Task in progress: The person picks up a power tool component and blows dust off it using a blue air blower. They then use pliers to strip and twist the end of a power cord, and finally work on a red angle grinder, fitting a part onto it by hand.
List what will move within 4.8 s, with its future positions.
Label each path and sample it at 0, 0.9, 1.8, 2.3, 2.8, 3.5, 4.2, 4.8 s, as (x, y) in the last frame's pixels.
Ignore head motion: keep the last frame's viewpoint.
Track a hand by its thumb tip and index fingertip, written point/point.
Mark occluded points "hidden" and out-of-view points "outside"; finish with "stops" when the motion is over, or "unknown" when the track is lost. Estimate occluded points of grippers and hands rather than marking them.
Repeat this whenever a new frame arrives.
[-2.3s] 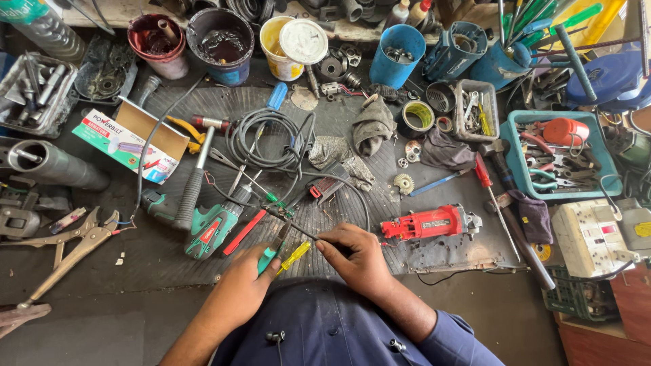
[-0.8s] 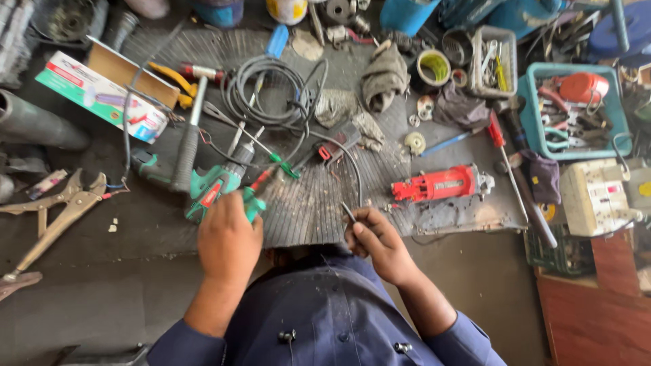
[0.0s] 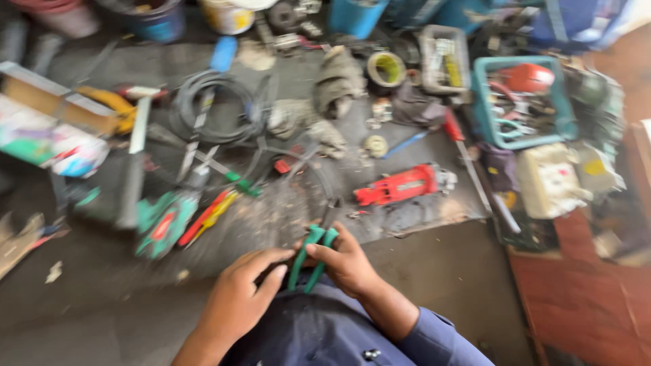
green-handled cutting pliers: (314, 252) (517, 117) stops
yellow-handled long-nose pliers: (114, 108) (114, 108) (114, 108) (114, 108) (114, 108) (116, 128) (240, 186) (341, 232)
grey power cord: (328, 195) (351, 207) (366, 173) (344, 175) (330, 180) (332, 199) (361, 176) (378, 167)
open white and green cardboard box: (51, 124) (51, 124) (51, 124) (51, 124) (12, 112) (18, 140) (48, 137) (48, 137)
left hand: (280, 269)/(286, 252) (346, 248)/(343, 216) (325, 233)/(317, 231) (327, 230)/(340, 239) (126, 99)/(122, 62) (120, 137)/(117, 112) (24, 102)/(25, 81) (370, 221)/(379, 183)
right hand: (309, 245)/(307, 225) (545, 91)/(538, 92) (361, 221)/(353, 214) (341, 236)/(338, 234) (317, 246)/(304, 245) (325, 246)/(316, 246) (394, 198)/(383, 207) (399, 220)/(397, 218)

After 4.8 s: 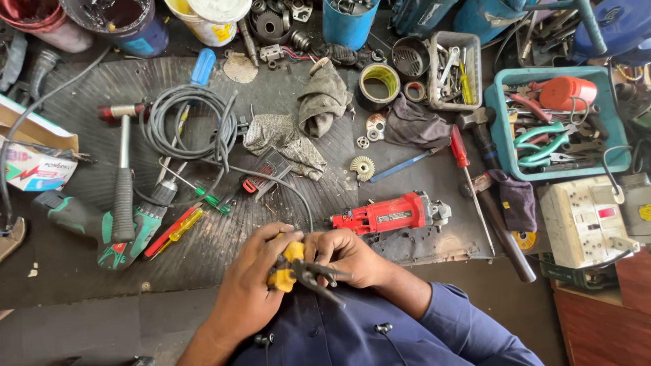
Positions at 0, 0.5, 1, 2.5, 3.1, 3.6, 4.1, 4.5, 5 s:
yellow-handled long-nose pliers: (295, 266) (304, 279) (306, 282) (295, 350) (275, 299) (288, 248) (260, 239) (282, 266) (279, 249)
grey power cord: (307, 208) (314, 204) (316, 205) (335, 218) (312, 207) (303, 194) (301, 197) (305, 198) (308, 215)
left hand: (288, 274)/(294, 233) (291, 278)/(301, 239) (293, 283)/(304, 239) (264, 329)/(265, 305) (265, 319)/(266, 291) (290, 260)/(281, 246) (288, 233)/(289, 223) (308, 248)/(304, 241) (294, 273)/(298, 275)
right hand: (321, 277)/(324, 272) (314, 278)/(317, 274) (312, 281)/(318, 276) (349, 346)/(342, 323) (344, 278)/(331, 280) (301, 269)/(308, 231) (318, 234)/(328, 236) (322, 246)/(324, 258) (313, 285)/(308, 268)

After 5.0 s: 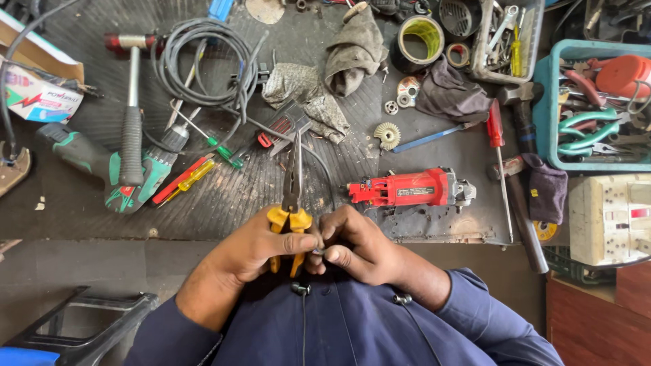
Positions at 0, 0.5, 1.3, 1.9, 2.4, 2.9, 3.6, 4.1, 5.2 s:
yellow-handled long-nose pliers: (291, 211) (263, 216) (270, 244) (244, 219) (187, 213) (214, 188) (216, 283) (197, 238) (168, 236)
grey power cord: (329, 181) (326, 176) (331, 183) (301, 171) (249, 162) (222, 226) (244, 234) (214, 255) (240, 217)
left hand: (308, 240)/(311, 242) (305, 231)/(304, 221) (305, 234)/(298, 227) (266, 221)/(259, 207) (176, 221)/(171, 189) (227, 198)/(214, 188) (231, 295)/(232, 279) (209, 255)/(206, 248) (160, 251)/(154, 236)
right hand: (327, 256)/(324, 237) (324, 245)/(313, 228) (309, 243)/(315, 225) (306, 207)/(303, 200) (250, 219)/(255, 212) (226, 119)/(201, 127) (432, 64)/(393, 56) (216, 150)/(195, 171) (258, 244)/(247, 228)

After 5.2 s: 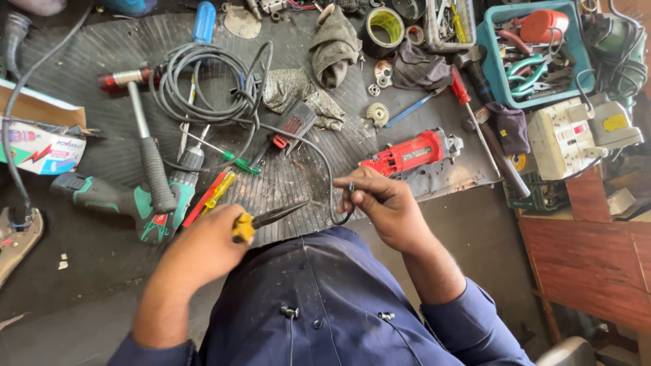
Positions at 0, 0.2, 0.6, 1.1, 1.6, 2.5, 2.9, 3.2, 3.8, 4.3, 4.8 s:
yellow-handled long-nose pliers: (249, 226) (248, 225) (342, 176) (361, 166) (365, 148) (351, 134) (395, 152) (405, 164) (425, 256) (392, 259) (369, 171)
grey power cord: (330, 178) (340, 170) (364, 145) (375, 146) (380, 131) (389, 135) (386, 125) (399, 124) (419, 152) (419, 156) (424, 116)
left hand: (248, 241)/(236, 229) (237, 240)/(240, 221) (378, 183)/(363, 182) (388, 167)/(384, 168) (390, 153)/(387, 156) (374, 134)/(374, 136) (427, 152)/(420, 140) (446, 163)/(436, 161) (441, 267)/(429, 253) (416, 267)/(407, 259) (396, 173)/(390, 179)
right hand: (352, 195)/(337, 185) (366, 192)/(357, 181) (379, 180)/(377, 169) (396, 168)/(388, 159) (407, 165)/(411, 168) (405, 162)/(411, 148) (428, 136)/(418, 133) (449, 149)/(441, 152) (481, 253)/(472, 249) (489, 235)/(489, 236) (454, 212)/(413, 153)

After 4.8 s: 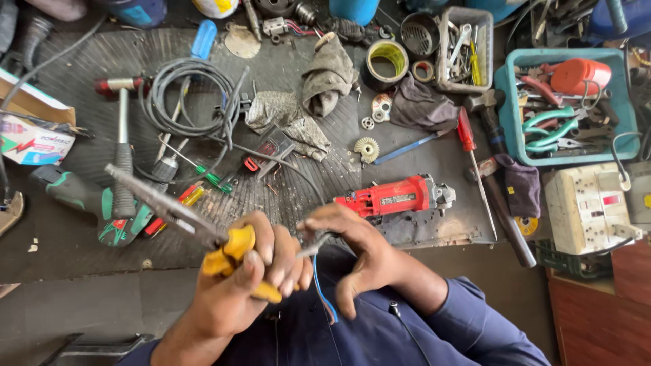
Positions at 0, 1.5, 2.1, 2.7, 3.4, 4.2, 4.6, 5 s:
yellow-handled long-nose pliers: (221, 247) (296, 210) (290, 234) (271, 241) (262, 244) (225, 253) (210, 266) (177, 264)
grey power cord: (314, 189) (304, 185) (313, 195) (301, 193) (302, 208) (257, 209) (256, 225) (242, 233)
short piece of grey cord sheath: hidden (276, 203) (264, 215) (248, 215) (248, 210) (245, 200) stops
left hand: (247, 257)/(260, 256) (295, 212)/(286, 174) (303, 229)/(290, 220) (302, 226)/(280, 215) (288, 238)/(277, 227) (235, 268)/(229, 259) (228, 271)/(210, 267) (200, 283)/(214, 273)
right hand: (346, 304)/(318, 222) (326, 223)/(326, 221) (323, 242)/(327, 238) (301, 252)/(296, 219) (300, 256)/(296, 254) (239, 256)/(243, 248) (228, 278)/(234, 279) (221, 298)/(221, 287)

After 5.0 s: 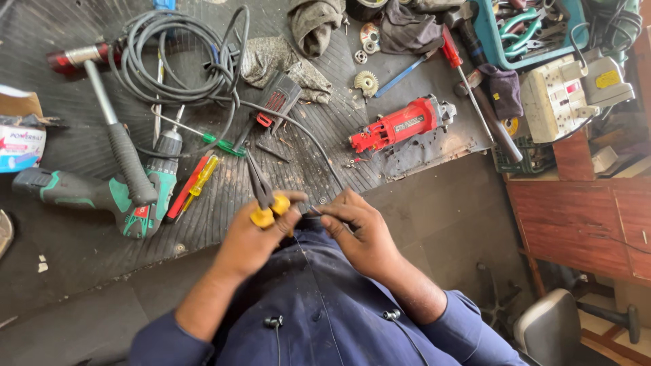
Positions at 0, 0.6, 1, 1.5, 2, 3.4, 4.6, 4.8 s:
yellow-handled long-nose pliers: (267, 204) (265, 219) (288, 222) (290, 221) (293, 211) (286, 220) (247, 213) (258, 217)
grey power cord: (324, 159) (312, 169) (314, 171) (315, 172) (318, 164) (313, 170) (305, 163) (304, 161)
left hand: (297, 214)/(301, 205) (296, 228)/(291, 211) (283, 227)/(285, 186) (278, 228)/(280, 204) (301, 224)/(295, 206) (289, 214)/(273, 183) (251, 220)/(228, 173) (256, 218)/(241, 177)
right hand: (323, 220)/(318, 212) (326, 226)/(323, 223) (310, 233)/(307, 228) (309, 229)/(301, 222) (287, 229)/(317, 212) (320, 232)/(312, 235) (304, 214)/(307, 204) (299, 214)/(303, 203)

